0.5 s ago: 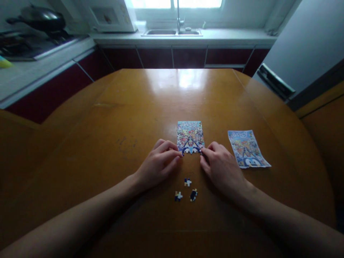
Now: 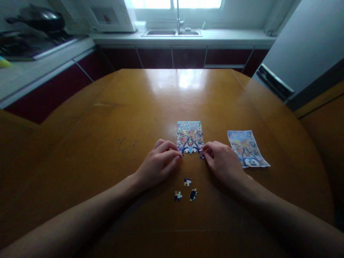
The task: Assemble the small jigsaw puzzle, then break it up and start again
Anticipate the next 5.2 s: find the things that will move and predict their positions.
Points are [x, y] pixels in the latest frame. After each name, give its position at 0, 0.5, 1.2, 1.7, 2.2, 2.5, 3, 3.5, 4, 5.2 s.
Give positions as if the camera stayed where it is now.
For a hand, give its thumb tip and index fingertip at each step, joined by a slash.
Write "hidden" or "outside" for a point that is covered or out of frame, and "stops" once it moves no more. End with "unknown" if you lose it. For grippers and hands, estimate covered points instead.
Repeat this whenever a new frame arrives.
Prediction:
left hand: [178, 159]/[183, 158] [178, 158]/[183, 158] [178, 159]/[183, 158] [178, 159]/[183, 158] [180, 158]/[185, 156] [185, 160]/[194, 149] [186, 153]/[195, 150] [183, 148]/[194, 150] [181, 152]/[194, 149] [183, 151]/[194, 151]

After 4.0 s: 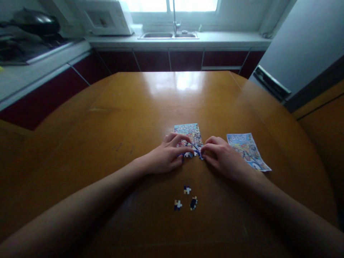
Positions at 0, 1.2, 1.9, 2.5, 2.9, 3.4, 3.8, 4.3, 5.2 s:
blue and white jigsaw piece: [187, 190] [187, 190] [187, 190] [186, 189] [189, 184] [189, 184] [189, 184] [189, 185] [185, 157]
left hand: [181, 157]/[194, 154] [183, 157]/[194, 156] [180, 153]/[189, 154] [178, 145]/[187, 146] [182, 146]/[188, 145] [182, 146]/[187, 145] [182, 146]/[187, 145] [181, 145]/[187, 145] [181, 157]/[189, 153]
right hand: [204, 154]/[201, 155] [206, 153]/[198, 155] [207, 153]/[198, 156] [187, 191]/[195, 191] [193, 187]/[189, 189] [194, 185]/[195, 186] [194, 186]/[193, 188] [194, 187]/[193, 188] [189, 160]/[187, 161]

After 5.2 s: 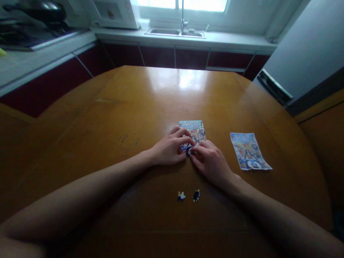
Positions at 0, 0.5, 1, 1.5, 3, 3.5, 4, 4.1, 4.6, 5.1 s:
dark navy jigsaw piece: [196, 196] [196, 196] [196, 196] [196, 196] [196, 196] [202, 156] [200, 158] [199, 158] [196, 155] [195, 153]
left hand: [185, 151]/[193, 148] [185, 151]/[194, 147] [185, 151]/[194, 147] [186, 151]/[194, 147] [181, 143]/[189, 147] [189, 148]/[192, 147] [198, 164]/[196, 157] [197, 162]/[195, 158] [194, 159]/[194, 153] [189, 154]/[191, 155]
right hand: [193, 155]/[191, 156] [193, 155]/[193, 160] [193, 156]/[194, 159] [196, 155]/[191, 156] [199, 196]/[200, 202] [202, 159]/[197, 158] [196, 161]/[201, 158] [196, 161]/[200, 159] [202, 158]/[200, 157] [199, 154]/[196, 158]

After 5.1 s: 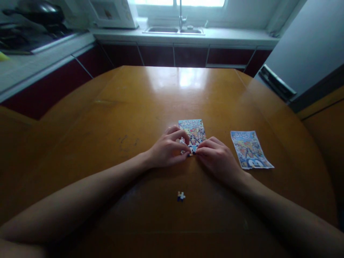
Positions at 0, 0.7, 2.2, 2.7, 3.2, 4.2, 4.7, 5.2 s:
white, orange and navy jigsaw piece: [181, 196] [181, 196] [180, 196] [187, 189] [204, 150] [196, 153] [195, 153] [204, 151]
left hand: [188, 154]/[191, 155] [190, 157]/[192, 157] [188, 153]/[197, 152] [186, 144]/[193, 143] [193, 153]/[192, 145] [193, 155]/[195, 151] [194, 155]/[192, 151] [191, 149]/[190, 149]
right hand: [198, 153]/[196, 158] [198, 154]/[196, 159] [184, 198]/[182, 198] [192, 188]/[191, 193] [203, 150]/[206, 148] [200, 153]/[197, 151] [197, 159]/[197, 153] [206, 150]/[206, 149]

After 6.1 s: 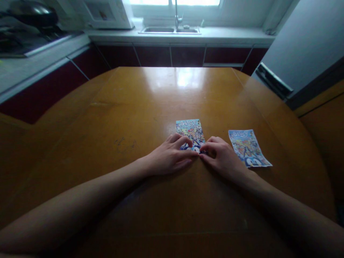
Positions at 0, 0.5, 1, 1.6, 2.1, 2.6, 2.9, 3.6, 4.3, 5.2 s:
left hand: [191, 161]/[199, 157] [190, 162]/[198, 156] [190, 160]/[197, 154] [189, 160]/[199, 154] [189, 159]/[198, 154] [189, 158]/[199, 153] [185, 145]/[191, 139] [179, 140]/[182, 123] [182, 141]/[184, 124] [186, 149]/[189, 128]
right hand: [202, 154]/[200, 154] [207, 153]/[199, 158] [211, 149]/[202, 153] [212, 150]/[203, 154] [206, 156]/[199, 159] [208, 154]/[200, 157] [209, 148]/[202, 149] [209, 143]/[204, 140] [201, 150]/[200, 135] [243, 134]/[232, 132]

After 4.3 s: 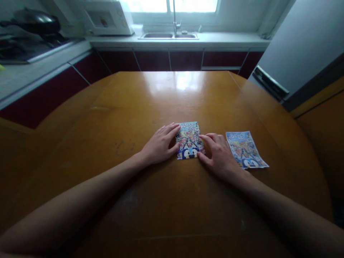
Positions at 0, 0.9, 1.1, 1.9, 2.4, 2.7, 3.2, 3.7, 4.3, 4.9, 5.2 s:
small cartoon jigsaw puzzle: [189, 140] [189, 141] [189, 139] [243, 129] [243, 128] [246, 131] [246, 131] [246, 131] [246, 129] [176, 157] [172, 159]
paper reference picture: [246, 150] [246, 150] [246, 147] [271, 124] [276, 127] [276, 127] [276, 127] [276, 127] [272, 124] [207, 131] [206, 134]
left hand: [181, 143]/[182, 127] [185, 151]/[187, 131] [188, 154]/[190, 132] [254, 146]/[248, 126] [222, 124]/[219, 109] [188, 134]/[183, 119] unknown
right hand: [199, 152]/[198, 137] [239, 136]/[229, 134] [233, 155]/[228, 140] [264, 127]/[258, 121] [254, 120]/[247, 111] [196, 133]/[197, 120] [186, 148]/[187, 132] [190, 144]/[190, 130] [261, 128]/[259, 122] [199, 141]/[196, 133] [175, 147]/[172, 140]

